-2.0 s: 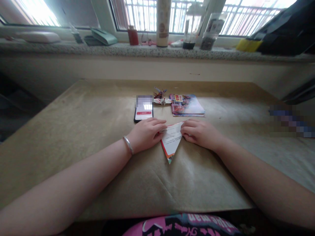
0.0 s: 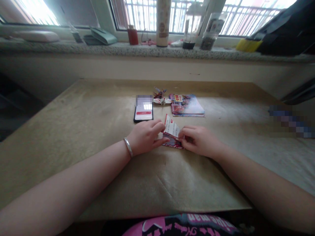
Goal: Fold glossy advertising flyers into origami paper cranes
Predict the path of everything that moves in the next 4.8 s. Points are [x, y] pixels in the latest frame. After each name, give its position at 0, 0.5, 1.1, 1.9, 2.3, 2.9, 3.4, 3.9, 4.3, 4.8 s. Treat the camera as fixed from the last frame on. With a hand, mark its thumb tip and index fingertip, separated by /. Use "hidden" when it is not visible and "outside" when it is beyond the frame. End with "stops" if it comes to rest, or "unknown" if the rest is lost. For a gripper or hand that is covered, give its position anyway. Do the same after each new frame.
glossy flyer sheet (origami paper): [172, 133] [176, 134] [183, 131] [179, 134] [178, 134] [176, 131] [176, 127] [175, 128] [176, 126] [177, 131]
left hand: [169, 138]/[162, 133] [169, 148]/[172, 141] [167, 143]/[167, 142] [159, 140]/[159, 140] [162, 138]/[162, 138] [161, 135]/[157, 133] [161, 131]/[160, 125] [160, 133]/[165, 122] [161, 132]/[163, 123] [167, 143]/[168, 139]
right hand: [183, 141]/[181, 141] [184, 134]/[188, 137] [194, 125]/[195, 120] [190, 132]/[188, 116] [189, 133]/[185, 127] [194, 137]/[180, 134] [186, 129]/[189, 133] [189, 131]/[188, 129] [190, 127]/[194, 128] [195, 130]/[190, 132]

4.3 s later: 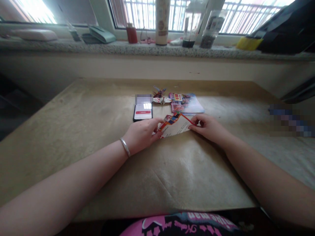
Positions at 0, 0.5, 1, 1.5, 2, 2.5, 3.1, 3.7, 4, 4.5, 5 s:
glossy flyer sheet (origami paper): [176, 125] [176, 131] [176, 130] [176, 124] [176, 122] [182, 126] [182, 126] [181, 126] [178, 125] [175, 122] [174, 123]
left hand: [160, 132]/[163, 123] [166, 142]/[167, 138] [165, 144]/[169, 139] [165, 135]/[162, 136] [164, 135]/[159, 137] [166, 141]/[170, 140] [166, 142]/[172, 138] [165, 139]/[169, 139] [164, 139]/[171, 138] [166, 139]/[173, 138] [165, 140]/[168, 139]
right hand: [190, 127]/[193, 127] [195, 129]/[190, 132] [194, 127]/[186, 129] [182, 149]/[175, 138] [187, 140]/[178, 138] [191, 136]/[194, 140] [188, 129]/[190, 131] [187, 128]/[189, 130] [184, 129]/[180, 125] [175, 133]/[178, 135] [175, 131]/[178, 132]

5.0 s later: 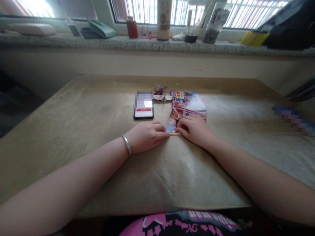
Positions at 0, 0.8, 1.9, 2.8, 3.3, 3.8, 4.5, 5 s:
left hand: [165, 138]/[169, 137] [167, 138]/[169, 137] [158, 136]/[164, 138] [169, 139]/[175, 134] stops
right hand: [176, 129]/[180, 129] [176, 129]/[179, 129] [177, 129]/[180, 129] [184, 127]/[181, 127] [184, 127]/[183, 126] [185, 133]/[181, 135] [185, 129]/[179, 132] [183, 132]/[175, 134]

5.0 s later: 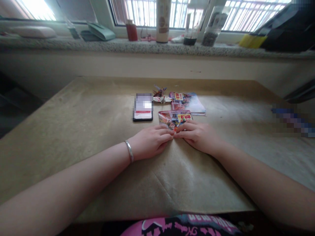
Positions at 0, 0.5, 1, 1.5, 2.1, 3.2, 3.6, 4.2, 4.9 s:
left hand: [168, 142]/[175, 140] [168, 141]/[174, 141] [167, 142]/[174, 141] [166, 142]/[173, 140] [165, 143]/[172, 142] [158, 143]/[168, 144] [163, 143]/[172, 141] [163, 142]/[170, 145] [158, 144]/[160, 150]
right hand: [182, 135]/[174, 137] [186, 134]/[180, 137] [199, 128]/[194, 130] [201, 125]/[196, 127] [185, 136]/[179, 137] [180, 135]/[179, 134] [174, 134]/[178, 125] [187, 128]/[190, 117] [196, 123]/[197, 114]

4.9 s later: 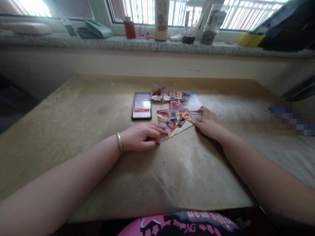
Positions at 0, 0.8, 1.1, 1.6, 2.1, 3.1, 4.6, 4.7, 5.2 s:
glossy flyer sheet (origami paper): [175, 123] [174, 125] [171, 126] [172, 127] [173, 129] [170, 129] stops
left hand: [157, 142]/[159, 148] [162, 143]/[177, 136] [161, 136]/[167, 126] [164, 145]/[173, 142] [165, 148]/[175, 139] [166, 128]/[162, 131] [168, 144]/[171, 135] [166, 140]/[169, 135] [163, 139]/[164, 136]
right hand: [195, 121]/[195, 113] [180, 131]/[181, 119] [179, 134]/[175, 125] [181, 134]/[175, 123] [185, 130]/[177, 126] [181, 136]/[177, 133] [187, 131]/[182, 131] [187, 131]/[182, 132] [189, 133]/[181, 133]

